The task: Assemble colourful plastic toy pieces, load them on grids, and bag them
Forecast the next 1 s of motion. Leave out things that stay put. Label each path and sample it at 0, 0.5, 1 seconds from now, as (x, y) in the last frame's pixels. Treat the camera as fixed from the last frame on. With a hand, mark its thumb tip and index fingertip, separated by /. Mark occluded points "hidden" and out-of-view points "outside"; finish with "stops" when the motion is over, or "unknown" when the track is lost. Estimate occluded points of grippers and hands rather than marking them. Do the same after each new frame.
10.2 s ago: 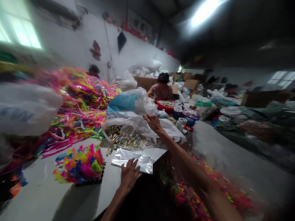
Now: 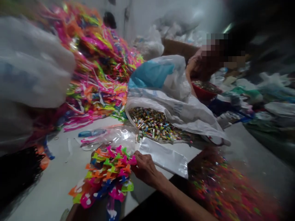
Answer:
black grid loaded with colourful plastic toys: (107, 175) (112, 173) (119, 164)
clear plastic bag: (113, 138) (113, 138) (121, 142)
right hand: (135, 162)/(134, 164) (140, 160)/(136, 158) (135, 136)/(134, 133)

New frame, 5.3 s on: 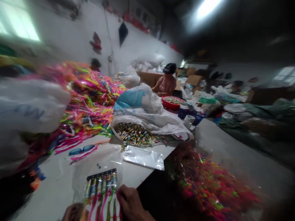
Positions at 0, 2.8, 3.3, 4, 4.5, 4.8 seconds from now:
black grid loaded with colourful plastic toys: (101, 198) (96, 160) stops
clear plastic bag: (98, 179) (91, 159) stops
small white paper label: hidden hidden hidden (104, 136) (73, 164) hidden

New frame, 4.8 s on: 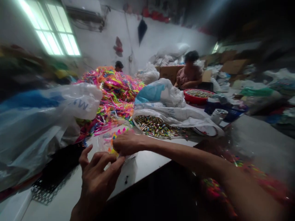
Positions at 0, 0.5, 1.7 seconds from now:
left hand: (119, 158)/(125, 158) (122, 148)/(97, 129) (113, 137)/(110, 128)
right hand: (120, 152)/(120, 153) (134, 140)/(136, 143) (132, 131)/(139, 130)

